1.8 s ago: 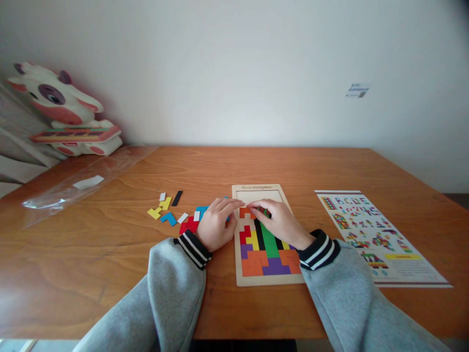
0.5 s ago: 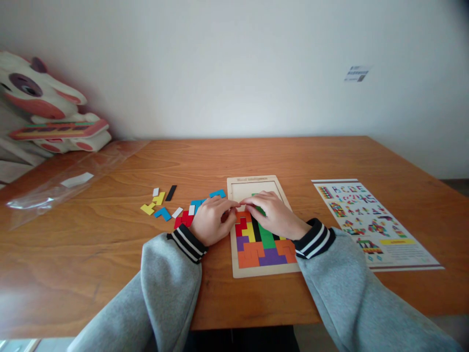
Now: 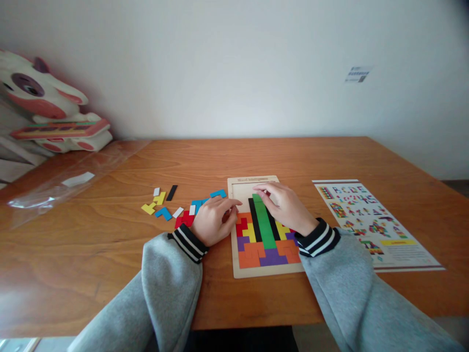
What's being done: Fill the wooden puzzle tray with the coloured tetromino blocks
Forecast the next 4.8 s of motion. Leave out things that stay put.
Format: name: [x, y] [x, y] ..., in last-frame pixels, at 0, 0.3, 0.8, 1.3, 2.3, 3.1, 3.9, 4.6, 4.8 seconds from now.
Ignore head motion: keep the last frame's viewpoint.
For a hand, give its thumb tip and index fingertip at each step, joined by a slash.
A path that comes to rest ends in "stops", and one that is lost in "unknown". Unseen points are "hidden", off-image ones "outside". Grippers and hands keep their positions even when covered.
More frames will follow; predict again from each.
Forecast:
left hand: [234, 209]/[241, 207] [235, 210]/[241, 206] [220, 203]/[225, 198] [193, 218]/[195, 203] [200, 214]/[201, 202] [187, 231]/[187, 212] [201, 217]/[204, 207] [206, 224]/[213, 215] [204, 220]/[211, 208]
right hand: [260, 193]/[251, 191] [268, 188]/[262, 188] [270, 188]/[264, 187] [266, 192]/[260, 188] [274, 186]/[269, 183] [273, 186]/[268, 183] [271, 190]/[266, 186] stops

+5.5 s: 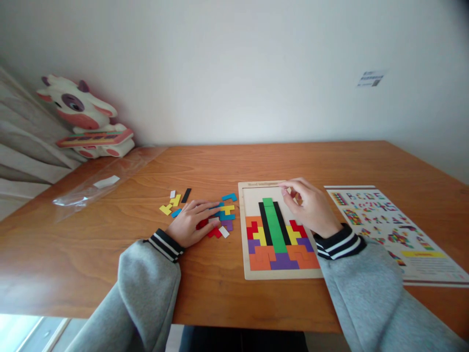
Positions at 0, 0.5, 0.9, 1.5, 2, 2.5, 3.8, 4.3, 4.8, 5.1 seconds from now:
purple block: [228, 226] [228, 226] [228, 226] [228, 226] [228, 226] [229, 229] [230, 242] stops
small white block: [224, 232] [224, 232] [224, 232] [224, 232] [224, 232] [224, 235] [223, 247] stops
left hand: [217, 222]/[222, 210] [211, 214]/[217, 204] [216, 215]/[218, 202] [225, 216]/[223, 203] [225, 218]/[225, 205] [226, 226]/[227, 205] [229, 223]/[229, 204] [228, 220]/[229, 206] [226, 218]/[226, 204] [232, 217]/[230, 202]

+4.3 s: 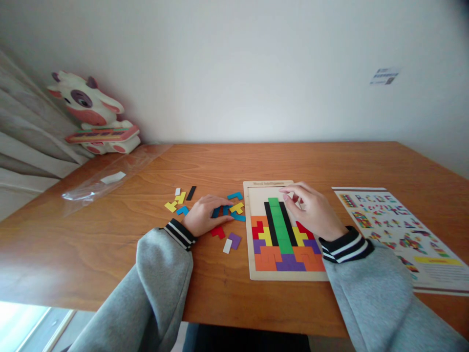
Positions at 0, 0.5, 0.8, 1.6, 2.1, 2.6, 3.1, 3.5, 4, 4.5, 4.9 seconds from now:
blue L-shaped block: [238, 217] [240, 217] [240, 217] [240, 217] [225, 222] [224, 222] [244, 201] [254, 205] [255, 210] stops
blue L-shaped block: [226, 210] [226, 208] [232, 206] [229, 198] [215, 199] [211, 199] [215, 198] [238, 209] [246, 211] [258, 209] [276, 188]
left hand: [233, 219]/[234, 205] [230, 216]/[231, 203] [237, 216]/[236, 201] [233, 201]/[231, 197] [231, 200]/[228, 196] [228, 197]/[225, 195] [230, 199]/[228, 195] [243, 214]/[244, 209] [245, 216]/[247, 208] [252, 224]/[254, 200] [251, 220]/[255, 212]
right hand: [285, 196]/[280, 194] [285, 196]/[280, 194] [285, 196]/[279, 193] [238, 223]/[241, 221] [237, 223]/[238, 220] [231, 226]/[232, 217] [248, 207]/[248, 203] [257, 205]/[255, 207] [256, 205]/[259, 211] [251, 210]/[249, 205] [271, 188]/[269, 181]

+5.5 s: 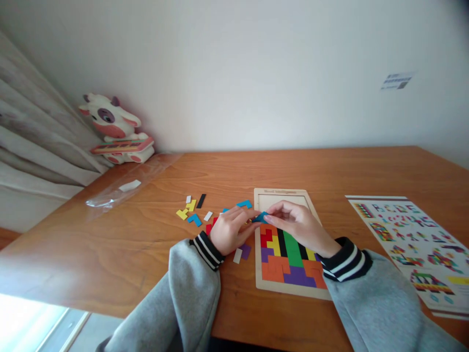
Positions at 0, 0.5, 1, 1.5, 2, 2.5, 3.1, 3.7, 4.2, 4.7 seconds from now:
blue L-shaped block: [261, 217] [299, 186] [318, 196] [318, 198] [315, 198] stops
red Z-shaped block: hidden hidden hidden hidden [209, 227] [209, 227] [208, 223] [224, 218] [257, 204] [266, 206]
left hand: [260, 224]/[261, 216] [256, 221]/[259, 220] [256, 223]/[261, 221] [233, 208]/[234, 203] [215, 243]/[218, 212] [216, 237]/[216, 220] [211, 229]/[213, 219] [230, 221]/[231, 214] [263, 207]/[261, 201] [264, 206]/[261, 202]
right hand: [265, 219]/[266, 217] [308, 184]/[304, 179] [320, 193]/[315, 186] [318, 195]/[315, 191] [312, 201]/[311, 193] stops

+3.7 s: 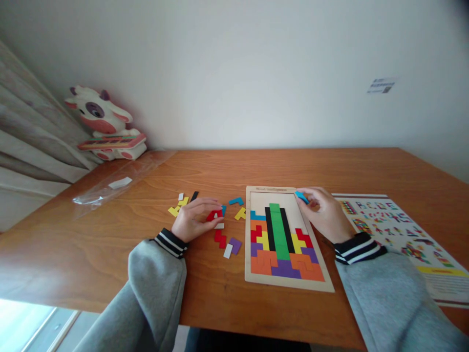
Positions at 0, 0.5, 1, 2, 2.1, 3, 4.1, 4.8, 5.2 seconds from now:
blue L-shaped block: [301, 197] [302, 196] [301, 196] [302, 197] [302, 196] [301, 198] [287, 209] [285, 209] [281, 203]
red Z-shaped block: [215, 214] [248, 201] [256, 202] [259, 195] [259, 198] [263, 205] [262, 212] hidden hidden
left hand: [221, 217]/[222, 210] [253, 204]/[252, 198] [254, 203]/[252, 199] [257, 199]/[257, 197] [258, 200]/[257, 199] [255, 203]/[256, 202] [250, 212]/[260, 214] [253, 218]/[270, 215] [253, 220]/[271, 220]
right hand: [299, 199]/[297, 191] [299, 198]/[296, 191] [299, 198]/[296, 191] [299, 199]/[296, 192] [300, 199]/[296, 192] [298, 199]/[295, 193] [287, 212]/[281, 209] [282, 214]/[278, 206] [284, 210]/[276, 202]

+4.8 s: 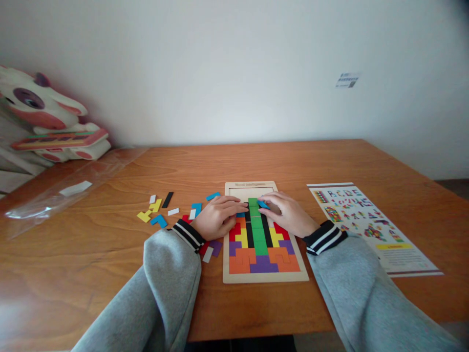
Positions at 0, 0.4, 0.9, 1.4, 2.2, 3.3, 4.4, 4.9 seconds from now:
blue L-shaped block: [263, 204] [259, 199] [257, 198] [261, 196] [283, 187] [283, 197] stops
red Z-shaped block: [203, 244] [203, 244] [203, 244] [203, 244] [203, 244] [203, 244] [203, 244] [194, 254]
purple block: [216, 248] [216, 248] [216, 248] [216, 248] [216, 248] [216, 248] [216, 248] [206, 241]
black bar block: [168, 199] [168, 199] [168, 199] [168, 199] [168, 199] [168, 199] [166, 201] [184, 200]
blue L-shaped block: [159, 220] [159, 220] [159, 220] [159, 220] [159, 220] [159, 220] [160, 220] [165, 242]
small white block: [173, 211] [173, 211] [173, 211] [173, 211] [173, 211] hidden [176, 213] [179, 220]
left hand: [232, 216]/[249, 212] [232, 219]/[249, 217] [233, 218]/[248, 218] [233, 218]/[248, 218] [223, 210]/[230, 203] [210, 229]/[216, 206] [177, 217]/[167, 193] [183, 246]/[185, 215]
right hand: [261, 210]/[256, 202] [262, 205]/[254, 198] [262, 201]/[254, 195] [264, 198]/[258, 194] [286, 186]/[278, 183] [276, 198]/[274, 191] [272, 201]/[272, 193] [272, 200]/[272, 193]

